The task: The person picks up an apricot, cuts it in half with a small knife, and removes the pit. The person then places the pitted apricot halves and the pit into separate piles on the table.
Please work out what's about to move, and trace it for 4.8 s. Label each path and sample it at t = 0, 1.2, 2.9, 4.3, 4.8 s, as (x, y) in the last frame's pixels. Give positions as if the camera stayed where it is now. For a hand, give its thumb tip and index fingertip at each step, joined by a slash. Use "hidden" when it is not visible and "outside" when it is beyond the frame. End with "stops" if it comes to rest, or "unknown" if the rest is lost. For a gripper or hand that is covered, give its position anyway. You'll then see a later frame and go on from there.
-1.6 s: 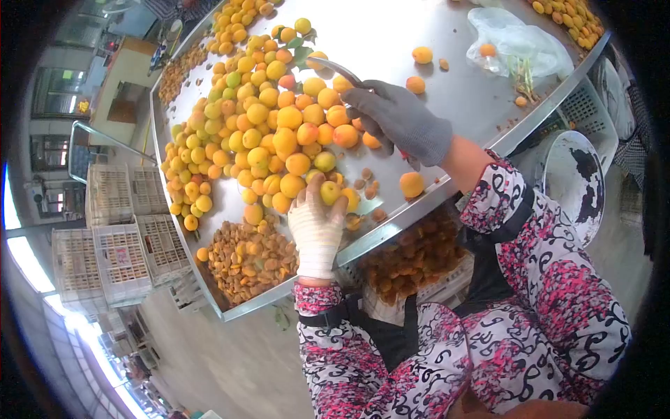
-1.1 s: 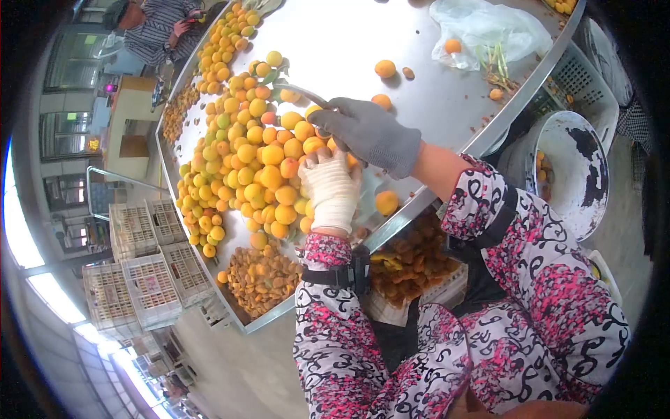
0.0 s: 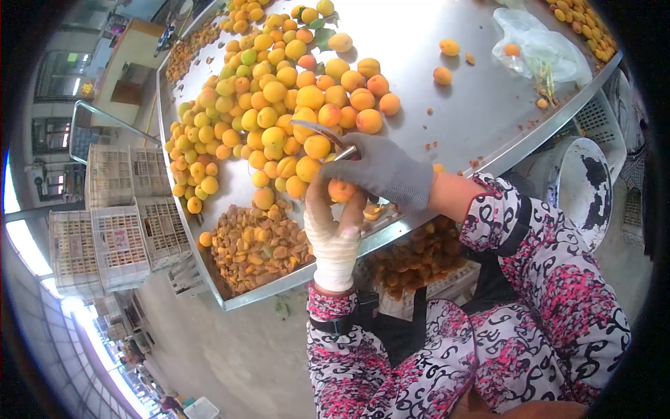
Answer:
small curved knife with red handle: (339, 142) (352, 198) hidden (320, 187) (321, 197)
orange apricot: (341, 190) (317, 203) (305, 197) (302, 188) (304, 194)
left hand: (357, 199)/(328, 170) (316, 213)/(312, 181) (288, 214)/(302, 185) (310, 189)/(309, 170) (290, 191)/(317, 180)
right hand: (325, 173)/(337, 166) (352, 217)/(365, 205) (347, 218)/(333, 204) (320, 209)/(334, 204) (329, 227)/(315, 213)

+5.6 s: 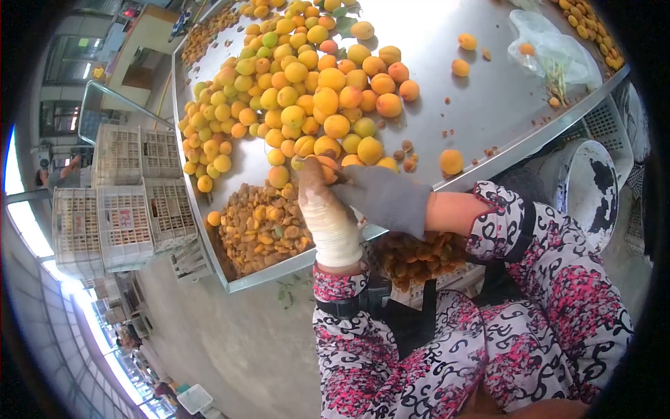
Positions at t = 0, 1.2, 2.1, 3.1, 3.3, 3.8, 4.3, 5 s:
small curved knife with red handle: (340, 176) (351, 137) (377, 92) (412, 49) (405, 59) (390, 65) (368, 108) (339, 164)
orange apricot: (326, 170) hidden (341, 174) (381, 173) (381, 171) (380, 185) (347, 166) (354, 181)
left hand: (310, 168)/(328, 156) (370, 169)/(357, 149) (337, 168)/(348, 154) (370, 160)/(386, 155) (355, 154)/(385, 152) (390, 178)/(373, 157) (359, 161)/(368, 148) (351, 164)/(331, 141)
right hand: (343, 195)/(348, 185) (329, 143)/(351, 140) (348, 125)/(361, 146) (385, 49)/(369, 73) (361, 54)/(372, 84) (364, 70)/(374, 99) (329, 127)/(342, 131) (349, 169)/(352, 156)

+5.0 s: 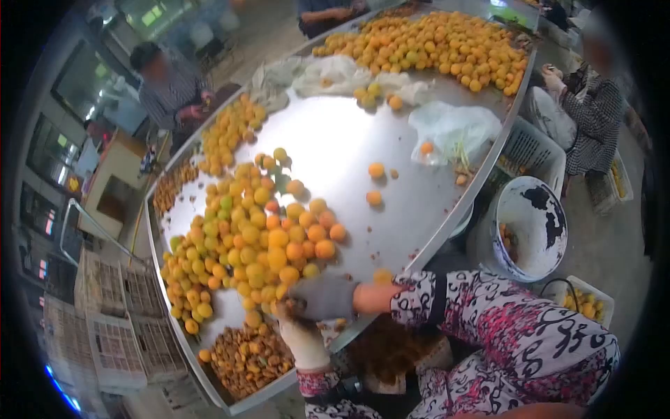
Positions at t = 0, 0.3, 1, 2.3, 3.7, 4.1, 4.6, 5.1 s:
small curved knife with red handle: (293, 304) (321, 252) (319, 262) (302, 264) (305, 270) (305, 302) (314, 300) (311, 300)
yellow-orange apricot: (382, 278) (382, 278) (324, 290) (292, 311) (279, 310) stops
left hand: (302, 302)/(286, 288) (297, 310)/(309, 297) (330, 308)/(303, 283) (290, 318)/(288, 294) (284, 310)/(274, 297) (272, 318)/(273, 297) (273, 316)/(276, 300) (276, 313)/(283, 303)
right hand: (300, 306)/(301, 297) (320, 269)/(327, 257) (311, 285)/(322, 291) (301, 277)/(304, 283) (300, 281)/(312, 273) (301, 314)/(312, 305) (312, 310)/(326, 300) (317, 307)/(330, 297)

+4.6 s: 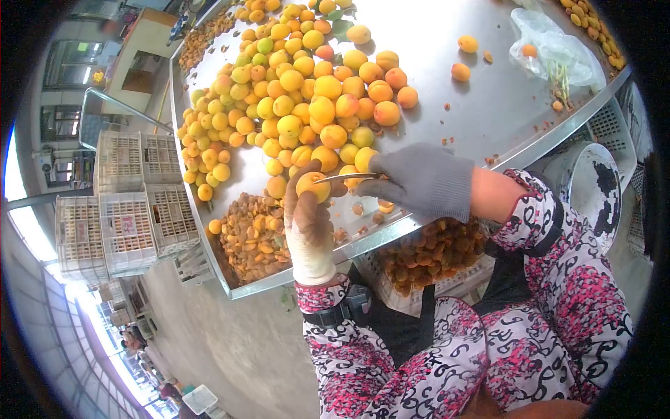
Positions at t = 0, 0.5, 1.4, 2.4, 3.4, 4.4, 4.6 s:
small curved knife with red handle: (368, 176) (363, 176) (356, 184) (353, 193) (348, 183) (340, 189) (343, 190)
left hand: (306, 191)/(314, 166) (310, 187)/(323, 172) (302, 203)/(310, 166) (293, 195)/(320, 160) (331, 185)/(324, 167) (324, 186)/(320, 167) (327, 189)/(316, 168)
right hand: (365, 192)/(384, 180) (372, 188)/(389, 177) (352, 203)/(367, 196) (345, 214)/(353, 205) (338, 197)/(342, 187) (335, 204)/(351, 194) (343, 220)/(337, 202)

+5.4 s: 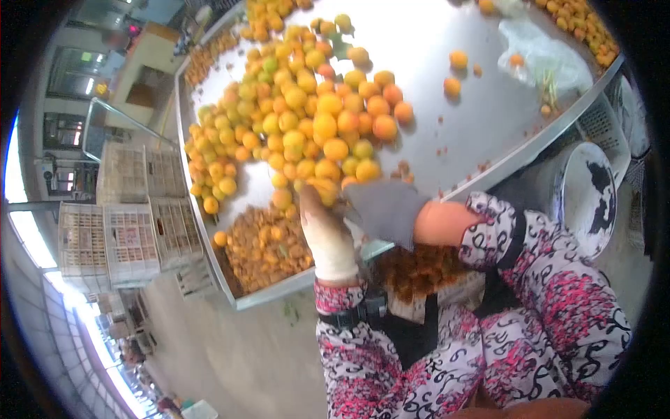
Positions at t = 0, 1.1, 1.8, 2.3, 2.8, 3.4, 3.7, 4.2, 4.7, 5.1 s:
small curved knife with red handle: hidden (349, 158) (356, 139) (367, 126) (348, 171) (393, 92) (393, 104) (394, 106) (389, 106) (386, 106)
yellow-orange apricot: (323, 192) hidden (359, 188) (376, 166) (363, 207) (371, 202) (377, 201) (381, 201) (384, 209) (386, 212)
left hand: (332, 206)/(321, 185) (354, 197)/(335, 180) (356, 198)/(355, 191) (394, 236)/(400, 234) (339, 190)/(352, 172) (347, 189)/(377, 182) (353, 188)/(379, 180) (385, 190)/(383, 183) (360, 191)/(383, 181) (374, 198)/(381, 184)
right hand: (344, 220)/(354, 202) (329, 167)/(351, 170) (352, 168)/(332, 148) (370, 159)/(343, 146) (331, 190)/(349, 185) (368, 90)/(371, 123) (365, 101)/(358, 129) (358, 108)/(352, 134) unknown

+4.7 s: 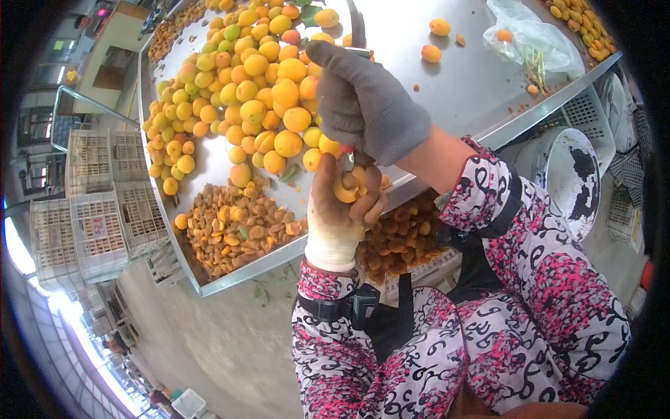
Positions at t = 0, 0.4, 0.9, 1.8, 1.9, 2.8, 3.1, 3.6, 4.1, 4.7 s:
small curved knife with red handle: (356, 59) (352, 59) (346, 77) (329, 148) (343, 105) (309, 131) (316, 112) (314, 143) stops
yellow-orange apricot: (350, 184) (353, 188) (342, 181) (292, 182) (304, 194) hidden hidden hidden hidden hidden
red-blushed apricot: (351, 94) (351, 94) (351, 94) (351, 94) (347, 99) (306, 154) (292, 169) (307, 178) (307, 176) (277, 172)
left hand: (322, 163)/(349, 152) (338, 171)/(347, 155) (339, 190)/(337, 158) (315, 179)/(286, 154) (314, 187)/(311, 169) (290, 171)/(315, 148) (260, 173)/(287, 144) (271, 176)/(306, 153) (288, 169)/(310, 155) (259, 185)/(263, 147)

